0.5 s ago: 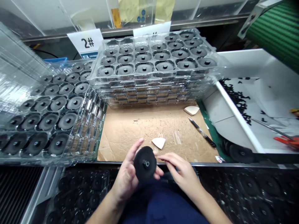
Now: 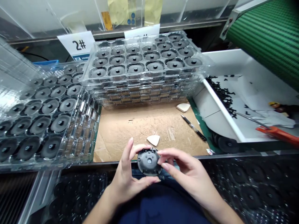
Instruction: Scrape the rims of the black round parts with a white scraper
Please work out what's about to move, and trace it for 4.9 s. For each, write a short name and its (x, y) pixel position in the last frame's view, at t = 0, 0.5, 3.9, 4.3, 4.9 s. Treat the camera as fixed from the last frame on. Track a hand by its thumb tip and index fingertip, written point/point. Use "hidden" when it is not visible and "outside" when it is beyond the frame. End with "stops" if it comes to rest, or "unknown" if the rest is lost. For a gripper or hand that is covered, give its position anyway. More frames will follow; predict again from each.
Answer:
black round part: (149, 162) (152, 175) hidden hidden hidden
black round part: hidden hidden outside (165, 132) (122, 166)
left hand: (154, 176)/(130, 139) (160, 196)/(140, 138) unknown
right hand: (162, 164)/(157, 156) (159, 182)/(158, 178) outside (167, 145)/(161, 119) (142, 158)/(141, 138)

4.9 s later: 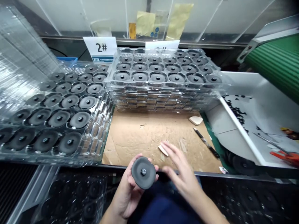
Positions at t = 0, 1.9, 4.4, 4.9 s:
white wedge-shaped scraper: (164, 150) (155, 156) (144, 182) (157, 167)
black round part: (143, 173) (163, 173) hidden (167, 185)
left hand: (132, 178)/(142, 156) (159, 177)/(163, 159) unknown
right hand: (159, 168)/(158, 146) (171, 155)/(159, 155) (182, 173)/(164, 170) (176, 176)/(158, 175)

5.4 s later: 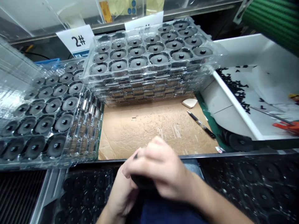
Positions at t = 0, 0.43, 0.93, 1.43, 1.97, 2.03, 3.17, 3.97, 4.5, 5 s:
white wedge-shaped scraper: (153, 153) (158, 150) (127, 159) (133, 160) (169, 142) (169, 146) (139, 147) (145, 147) (134, 158) (159, 138)
black round part: (142, 175) (136, 159) (137, 156) (139, 171) (139, 168) (141, 170) (137, 159) (128, 160) (132, 159) (131, 164)
left hand: (140, 170)/(141, 152) (122, 164)/(133, 144) (129, 166)/(134, 144) (124, 173)/(139, 150) (125, 171)/(140, 150) (128, 172)/(144, 152) (126, 164)/(135, 145) (117, 172)/(126, 145) (124, 166)/(130, 143) (113, 170)/(130, 145)
right hand: (143, 160)/(131, 161) (158, 148)/(153, 145) (136, 162)/(126, 153) (145, 157)/(132, 162) (168, 145)/(162, 136) (167, 147)/(160, 137) (145, 149)/(133, 148) (146, 148)/(136, 146) (146, 163)/(133, 153) (161, 138)/(156, 132)

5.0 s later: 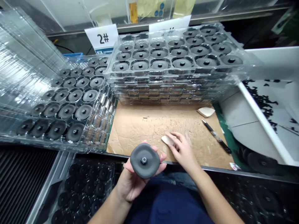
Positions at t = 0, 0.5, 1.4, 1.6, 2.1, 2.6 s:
black round part: (145, 161) (154, 165) (124, 191) outside outside outside
left hand: (128, 163)/(144, 143) (158, 181)/(135, 147) (121, 190)/(124, 191) outside/(83, 223) outside outside
right hand: (172, 142)/(167, 134) (170, 156)/(163, 149) (130, 183)/(129, 178) (133, 170)/(131, 165) (131, 168)/(132, 160) (130, 167)/(131, 161)

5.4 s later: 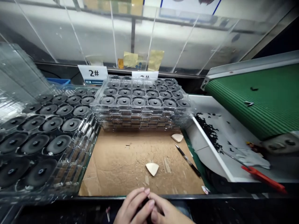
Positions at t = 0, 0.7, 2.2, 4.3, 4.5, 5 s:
white wedge-shaped scraper: (152, 169) (148, 168) (134, 174) hidden (149, 167) (130, 182)
black round part: hidden (127, 174) hidden hidden (133, 186) (135, 183)
right hand: (152, 218)/(137, 201) (149, 168)/(146, 163) (146, 171)/(136, 172) (140, 193)/(126, 200) (150, 164)/(144, 163) (144, 186)/(134, 177)

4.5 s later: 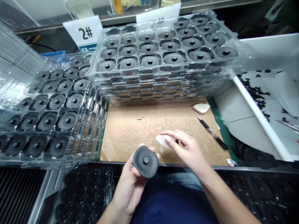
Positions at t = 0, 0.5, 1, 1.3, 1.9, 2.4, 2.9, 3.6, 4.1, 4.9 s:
white wedge-shaped scraper: (164, 141) (141, 162) (164, 190) (158, 162) (174, 176) (175, 180) (187, 173) (202, 166) (145, 169) (152, 148)
black round part: (146, 162) (148, 159) (150, 174) (153, 181) (164, 188) (167, 193) (161, 185) (155, 175) (154, 162) (151, 173)
left hand: (137, 166)/(143, 146) (142, 163)/(147, 146) (154, 183)/(148, 154) (150, 187)/(154, 156) (158, 193)/(161, 161) (171, 187)/(174, 171) unknown
right hand: (165, 138)/(158, 137) (159, 168)/(146, 157) (167, 189)/(153, 188) (177, 159)/(159, 157) (198, 179)/(183, 167) (173, 182)/(158, 184) (173, 192)/(150, 182) (200, 168)/(191, 151) (162, 188)/(144, 170) (160, 152)/(146, 150)

